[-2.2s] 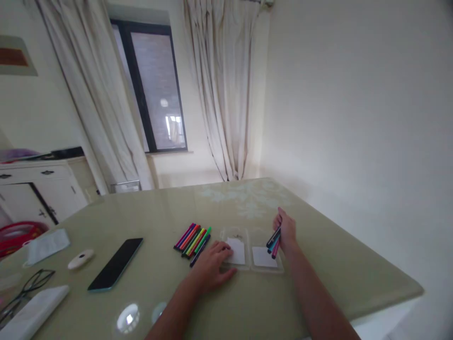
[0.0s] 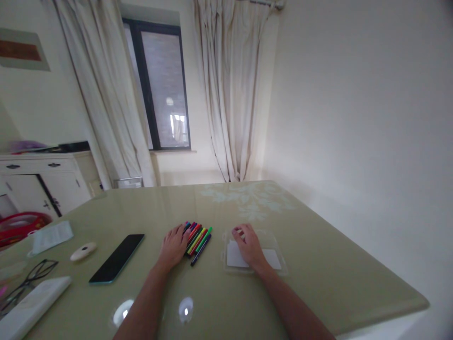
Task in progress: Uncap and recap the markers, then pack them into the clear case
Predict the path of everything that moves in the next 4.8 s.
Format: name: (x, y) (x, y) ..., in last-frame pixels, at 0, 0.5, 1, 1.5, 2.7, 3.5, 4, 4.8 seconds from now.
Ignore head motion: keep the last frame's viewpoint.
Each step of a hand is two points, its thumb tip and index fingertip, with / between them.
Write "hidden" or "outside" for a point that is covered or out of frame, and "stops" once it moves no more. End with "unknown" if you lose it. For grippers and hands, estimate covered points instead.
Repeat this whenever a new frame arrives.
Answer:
clear plastic case: (259, 253) (259, 253) (257, 252) (276, 237) (280, 230) stops
dark purple marker: (202, 250) (206, 244) (213, 235) (213, 238) (210, 236) (222, 228) stops
light green marker: (204, 240) (204, 240) (204, 240) (204, 240) (204, 240) (204, 240) (211, 224) (211, 225)
left hand: (187, 231)/(187, 224) (210, 249)/(211, 231) (211, 238)/(215, 232) (215, 246)/(213, 236) (202, 232)/(204, 237) (223, 259)/(223, 261) (204, 246)/(203, 247) (206, 235)/(207, 236)
right hand: (234, 230)/(233, 232) (233, 234)/(232, 235) (236, 236)/(235, 231) (263, 230)/(257, 222) (208, 269)/(208, 265) (237, 231)/(234, 232) (235, 231)/(231, 230) (246, 221)/(241, 221)

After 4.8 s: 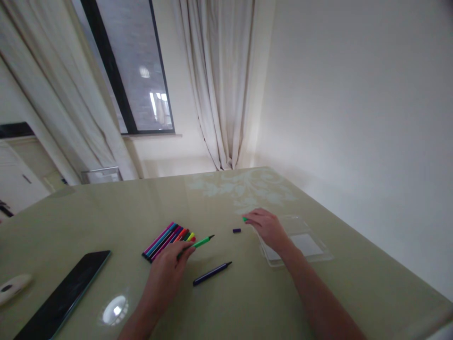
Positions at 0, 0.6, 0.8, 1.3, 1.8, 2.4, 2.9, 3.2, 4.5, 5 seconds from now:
light green marker: (200, 244) (211, 273) stops
red marker: (186, 249) (186, 249) (186, 249) (200, 252) (202, 249) (203, 274) stops
yellow marker: (191, 237) (191, 237) (191, 237) (191, 237) (191, 237) (191, 237) (191, 248) (208, 253) (200, 261) (199, 271)
light green marker cap: (246, 219) (237, 234) stops
red marker cap: hidden hidden hidden hidden (239, 226) (235, 233) (227, 230) stops
left hand: (195, 246)/(197, 244) (211, 279)/(211, 276) (213, 281)/(211, 274) (193, 255)/(192, 260) (198, 250)/(200, 253) (188, 249)/(190, 250) (188, 252)/(186, 256) (204, 255)/(206, 256) (203, 257)/(203, 264) (178, 251)/(177, 251)
right hand: (244, 220)/(238, 221) (241, 237)/(236, 236) (239, 234)/(236, 234) (228, 239)/(225, 235) (237, 225)/(232, 228) (235, 235)/(233, 237) (226, 231)/(225, 230) (211, 254)/(209, 251) (227, 232)/(225, 233) (228, 232)/(225, 230)

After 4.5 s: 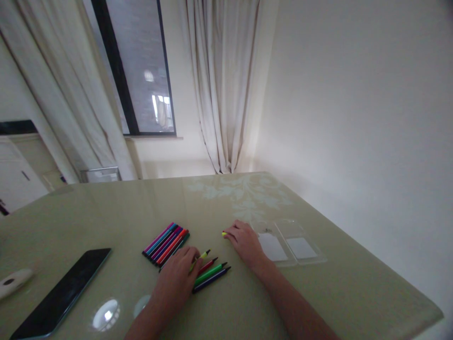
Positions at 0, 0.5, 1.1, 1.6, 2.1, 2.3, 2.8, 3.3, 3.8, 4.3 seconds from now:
dark green marker: (177, 249) (185, 244) (194, 249) (197, 263) (193, 268) stops
brown marker: (174, 247) (174, 247) (174, 247) (174, 247) (186, 241) (195, 238) (204, 250) (195, 259) (191, 265) (191, 265)
orange marker: (171, 246) (171, 246) (171, 246) (171, 246) (171, 246) (171, 246) (171, 246) (171, 246) (180, 242) (212, 245)
dark green marker cap: hidden hidden (233, 230) (228, 238) (217, 236) stops
brown marker cap: hidden hidden hidden hidden hidden hidden (220, 243) (244, 227) stops
left hand: (201, 258)/(201, 265) (177, 252)/(175, 252) (189, 249)/(188, 261) (193, 251)/(192, 258) (176, 249)/(175, 251) (184, 246)/(185, 247) (194, 252)/(194, 261) (188, 250)/(189, 255) (170, 250)/(169, 252) (198, 255)/(201, 256)
right hand: (225, 235)/(224, 236) (226, 235)/(223, 232) (231, 232)/(225, 230) (229, 239)/(224, 238) (218, 236)/(214, 236) (215, 237)/(212, 227) (221, 241)/(218, 242) (243, 228)/(240, 231) (239, 228)/(236, 225) (213, 251)/(211, 246)

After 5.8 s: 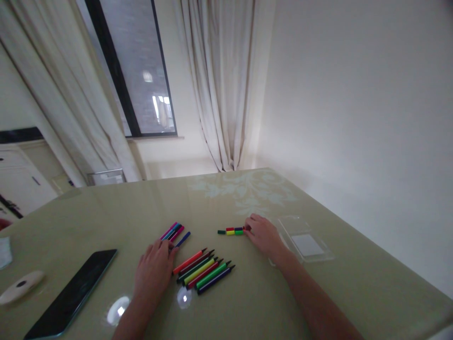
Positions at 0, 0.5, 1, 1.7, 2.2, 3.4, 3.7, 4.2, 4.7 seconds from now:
dark blue marker: (182, 241) (213, 250) (193, 250) (188, 258) stops
magenta marker: (177, 234) (177, 234) (177, 234) (184, 238) (207, 247) (184, 256) stops
black marker: (173, 233) (173, 233) (173, 233) (173, 233) (173, 233) (175, 236) (195, 235) (215, 250) (184, 246)
magenta marker cap: hidden hidden hidden hidden (226, 240) (247, 233) (247, 234) stops
left hand: (175, 247)/(174, 249) (203, 255)/(203, 262) (191, 249)/(189, 256) (176, 244)/(177, 245) (200, 249)/(201, 257) (165, 246)/(164, 246) (184, 242)/(186, 241) (207, 254)/(211, 255) (179, 243)/(181, 249)
right hand: (245, 229)/(246, 231) (222, 247)/(219, 246) (238, 235)/(234, 235) (230, 237)/(228, 231) (227, 239)/(223, 239) (245, 238)/(245, 235) (235, 235)/(234, 225) (217, 250)/(215, 250) (244, 230)/(241, 229)

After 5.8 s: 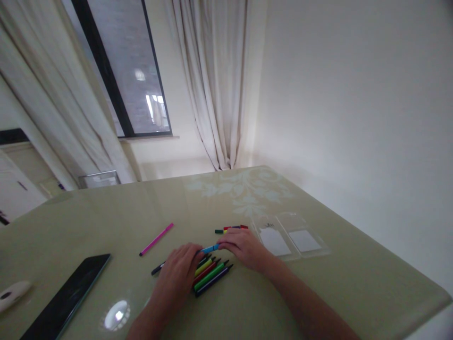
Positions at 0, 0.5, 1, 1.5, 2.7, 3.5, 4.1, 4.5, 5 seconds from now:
clear plastic case: (289, 237) (289, 237) (289, 237) (289, 237) (289, 237) (289, 237) (288, 238) (279, 238) (278, 238)
dark purple marker: (214, 280) (214, 280) (214, 280) (214, 280) (214, 280) (216, 265) (199, 254) stops
light green marker: (210, 276) (210, 276) (210, 276) (210, 276) (210, 276) (211, 264) (195, 253) stops
light blue marker: (210, 249) (178, 238) (157, 248) stops
pink marker: (156, 239) (156, 239) (158, 239) (204, 245) (158, 245) (150, 252) stops
light blue marker cap: hidden (245, 217) (225, 236) hidden (225, 237) stops
pink marker cap: hidden hidden hidden hidden (246, 225) (248, 240) (247, 240) (239, 240) (239, 240)
left hand: (202, 254)/(203, 257) (173, 245)/(176, 250) (150, 245)/(147, 244) (194, 247)/(196, 244) (150, 245)/(153, 249) (215, 269)/(211, 259) (200, 257)/(196, 253) (197, 255)/(193, 250) (198, 258)/(195, 256)
right hand: (217, 246)/(214, 249) (241, 218)/(240, 220) (224, 237)/(222, 240) (215, 243)/(210, 239) (245, 226)/(244, 227) (249, 235)/(251, 234) (250, 224)/(252, 228) (242, 223)/(243, 227) (239, 225)/(237, 224)

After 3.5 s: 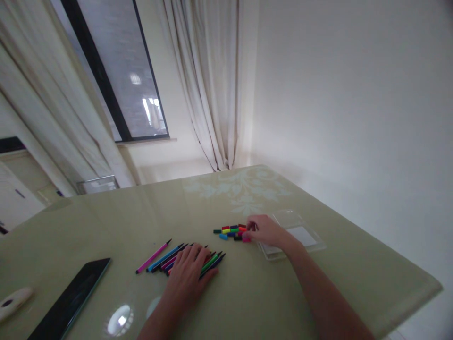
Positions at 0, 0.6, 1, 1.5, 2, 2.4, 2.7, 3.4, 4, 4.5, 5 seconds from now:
clear plastic case: (290, 235) (283, 234) (275, 235) stops
dark purple marker: (215, 264) (199, 254) (199, 253) (201, 252) (203, 254) (205, 262) (201, 251) (204, 248) (208, 250) (211, 273) (211, 273)
light green marker: (211, 263) (194, 253) (193, 252) (195, 252) (196, 251) (199, 248) (197, 249) (188, 263) (196, 251) (196, 253) (191, 259)
dark purple marker cap: (234, 227) (234, 227) (230, 226) (230, 226) (229, 225) (228, 223) (228, 222) (222, 238) (222, 238) (228, 262) (228, 262)
left hand: (215, 268)/(211, 259) (199, 257)/(196, 254) (196, 255)/(192, 251) (198, 258)/(195, 257) (200, 259)/(198, 257) (206, 261)/(203, 262) (201, 252)/(200, 248) (201, 252)/(203, 247) (206, 256)/(206, 254) (203, 260)/(201, 262) (159, 247)/(161, 249)
right hand: (247, 234)/(249, 232) (249, 222)/(250, 226) (240, 222)/(241, 226) (238, 224)/(236, 223) (235, 223)/(231, 223) (233, 226)/(230, 227) (228, 225)/(225, 224) (215, 243)/(209, 241) (216, 239)/(214, 240) (233, 232)/(231, 236) (231, 234)/(232, 237)

